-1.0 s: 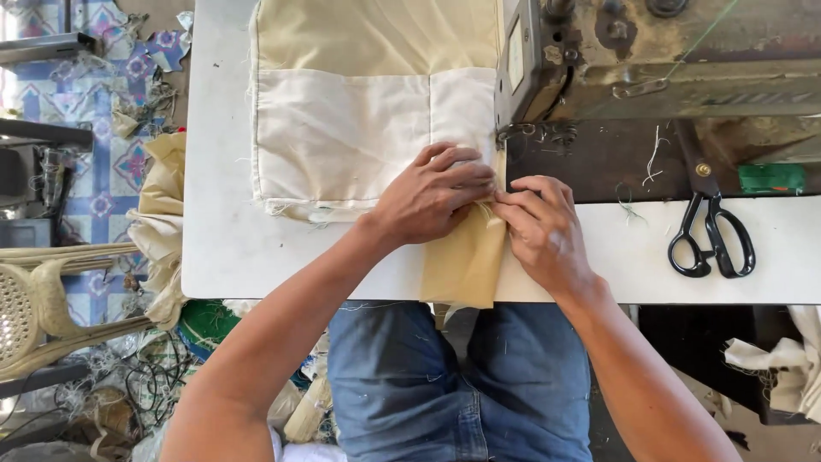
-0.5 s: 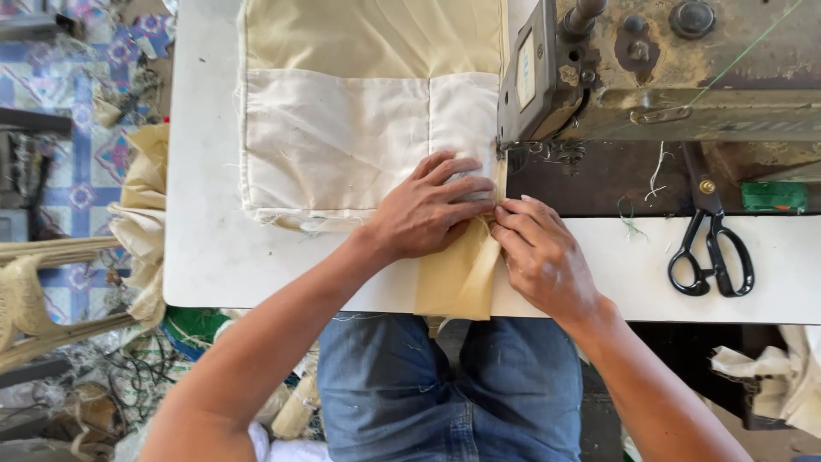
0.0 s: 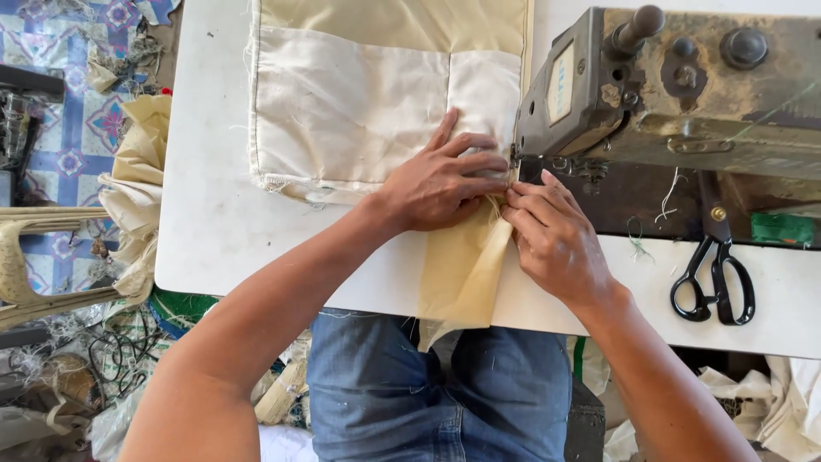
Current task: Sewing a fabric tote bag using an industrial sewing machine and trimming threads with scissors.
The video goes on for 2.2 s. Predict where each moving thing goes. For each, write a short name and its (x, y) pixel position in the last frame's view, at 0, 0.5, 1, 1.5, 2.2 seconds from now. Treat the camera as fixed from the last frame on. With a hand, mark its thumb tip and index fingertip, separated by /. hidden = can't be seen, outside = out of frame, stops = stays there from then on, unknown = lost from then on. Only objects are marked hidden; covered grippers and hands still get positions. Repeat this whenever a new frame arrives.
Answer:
cream and tan fabric tote bag with binding strip: (391, 92) (393, 87) (391, 85) (397, 75) (396, 73)
left hand: (480, 195)/(507, 188) (478, 186)/(507, 177) (480, 188)/(505, 180) (483, 177)/(507, 170) (480, 174)/(508, 167)
right hand: (507, 215)/(504, 214) (511, 210)/(502, 204) (508, 216)/(502, 206) (511, 209)/(505, 195) (510, 206)/(502, 194)

